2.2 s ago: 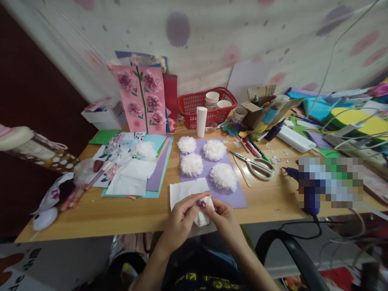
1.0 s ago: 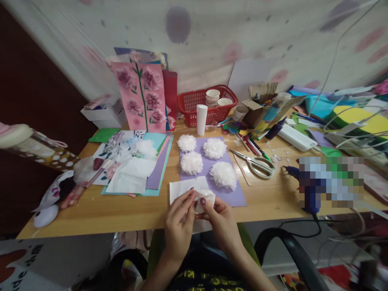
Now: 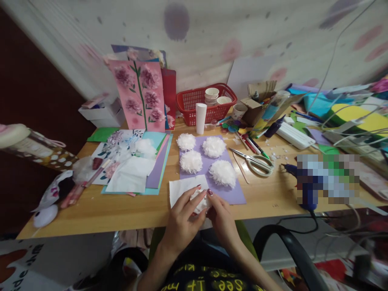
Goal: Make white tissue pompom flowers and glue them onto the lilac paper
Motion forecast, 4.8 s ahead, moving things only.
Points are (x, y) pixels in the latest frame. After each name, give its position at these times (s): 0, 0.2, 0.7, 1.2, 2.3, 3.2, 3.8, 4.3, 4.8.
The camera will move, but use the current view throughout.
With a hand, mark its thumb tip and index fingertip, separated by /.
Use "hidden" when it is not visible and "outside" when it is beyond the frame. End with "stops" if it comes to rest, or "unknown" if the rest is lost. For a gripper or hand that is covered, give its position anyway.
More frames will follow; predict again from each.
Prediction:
small folded white tissue wad: (201, 200) (204, 200) (202, 201) (201, 198) (184, 197) (185, 197) (189, 196) (189, 194) (194, 197)
left hand: (202, 207)/(207, 193) (200, 204)/(205, 192) (202, 205)/(205, 192) (198, 202)/(201, 190) (171, 204)/(183, 196) (185, 204)/(186, 200) (184, 202)/(189, 202) (185, 207)/(192, 204) (188, 202)/(194, 192)
right hand: (209, 191)/(202, 197) (215, 192)/(200, 200) (209, 195)/(199, 201) (205, 203)/(197, 186) (201, 208)/(184, 198) (195, 207)/(182, 193) (198, 205)/(189, 201) (198, 207)/(188, 201) (205, 214)/(192, 202)

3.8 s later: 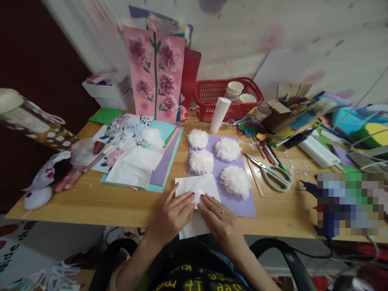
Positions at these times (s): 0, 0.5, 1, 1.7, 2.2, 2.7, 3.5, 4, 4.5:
small folded white tissue wad: (197, 200) (197, 198) (202, 202) (200, 201) (200, 200) (203, 200) (207, 203) stops
left hand: (192, 207)/(196, 207) (192, 213)/(200, 211) (195, 207)/(204, 197) (195, 200)/(203, 194) (197, 193)/(198, 191) (197, 191)/(196, 194) (205, 208)/(212, 198) (203, 207)/(211, 202) (200, 207)/(212, 202)
right hand: (206, 213)/(196, 206) (205, 215)/(195, 206) (212, 223)/(200, 208) (207, 212)/(200, 207) (209, 210)/(202, 203) (209, 209)/(210, 198) (219, 210)/(214, 206) (212, 207)/(208, 209) (217, 217)/(208, 210)

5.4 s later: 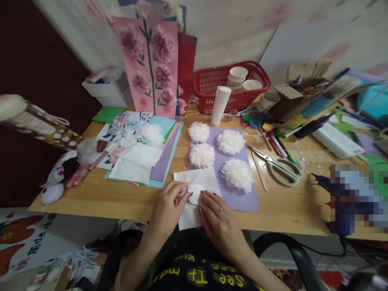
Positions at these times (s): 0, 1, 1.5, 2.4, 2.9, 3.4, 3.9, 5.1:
white tissue sheet: (194, 200) (194, 200) (194, 200) (194, 200) (194, 200) (192, 196) (196, 197) (201, 190)
left hand: (184, 190)/(187, 186) (190, 187)/(191, 191) (189, 187)/(191, 190) (187, 191)/(189, 191) (188, 199)/(190, 195) (178, 202)/(177, 207) (182, 200)/(185, 197) (192, 191)/(194, 191)
right hand: (203, 211)/(194, 202) (202, 211)/(196, 196) (201, 212)/(197, 195) (193, 211)/(194, 188) (187, 233)/(190, 194) (187, 232)/(189, 195) (188, 230)/(189, 196) (208, 224)/(200, 203)

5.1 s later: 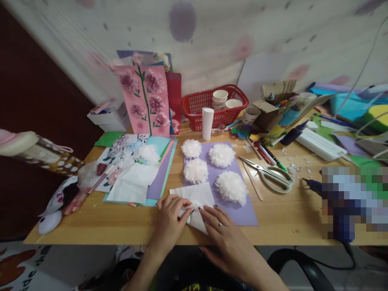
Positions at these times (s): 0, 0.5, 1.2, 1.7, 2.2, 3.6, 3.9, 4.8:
white tissue sheet: (196, 205) (198, 204) (196, 202) (200, 202) (200, 203) (203, 214) (205, 217) (205, 220)
left hand: (189, 206)/(190, 206) (185, 204)/(184, 193) (178, 206)/(175, 214) (186, 210)/(190, 211) (182, 209)/(183, 203) (191, 219)/(196, 216) (190, 218)/(195, 216) (190, 222)/(195, 217)
right hand: (206, 242)/(196, 219) (190, 245)/(186, 219) (193, 238)/(189, 214) (200, 237)/(190, 214) (194, 241)/(185, 220) (210, 216)/(199, 207) (204, 198)/(206, 197) (210, 238)/(206, 213)

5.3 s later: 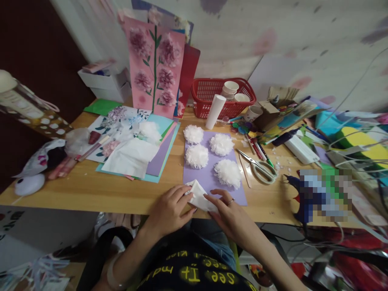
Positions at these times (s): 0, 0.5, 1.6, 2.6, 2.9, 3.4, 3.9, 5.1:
white tissue sheet: (202, 197) (196, 192) (195, 191) (195, 194) (194, 192) (194, 193) (198, 192) (200, 185)
left hand: (192, 205)/(195, 196) (198, 208)/(195, 199) (191, 192)/(196, 187) (194, 183)/(197, 183) (191, 182)/(194, 183) (191, 183)/(193, 186) (196, 184)/(198, 185) (196, 179)/(199, 180)
right hand: (215, 210)/(204, 198) (202, 194)/(201, 188) (202, 211)/(194, 200) (198, 204)/(191, 195) (197, 203)/(193, 195) (199, 202)/(192, 195) (201, 200)/(196, 194) (211, 190)/(211, 180)

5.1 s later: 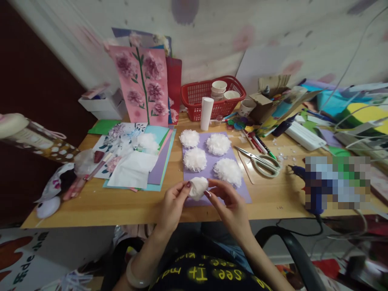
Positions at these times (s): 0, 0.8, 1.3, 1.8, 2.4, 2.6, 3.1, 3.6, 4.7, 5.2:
white tissue sheet: (198, 188) (196, 189) (206, 190) (209, 187) (204, 190) (204, 192) (201, 195) (205, 194) (205, 190) (208, 188)
left hand: (192, 183)/(197, 184) (195, 179)/(195, 176) (203, 181)/(199, 185) (209, 187)/(204, 175) (209, 193)/(217, 184) (206, 190)/(215, 184) (207, 188)/(209, 196) (209, 186)/(211, 190) (210, 185)/(206, 182) (212, 186)/(214, 186)
right hand: (209, 192)/(207, 182) (206, 185)/(206, 193) (216, 186)/(216, 189) (223, 185)/(222, 181) (211, 191)/(208, 191) (212, 193)/(208, 193) (213, 199)/(203, 194) (218, 205)/(212, 202) (215, 197)/(216, 190) (218, 192)/(217, 202)

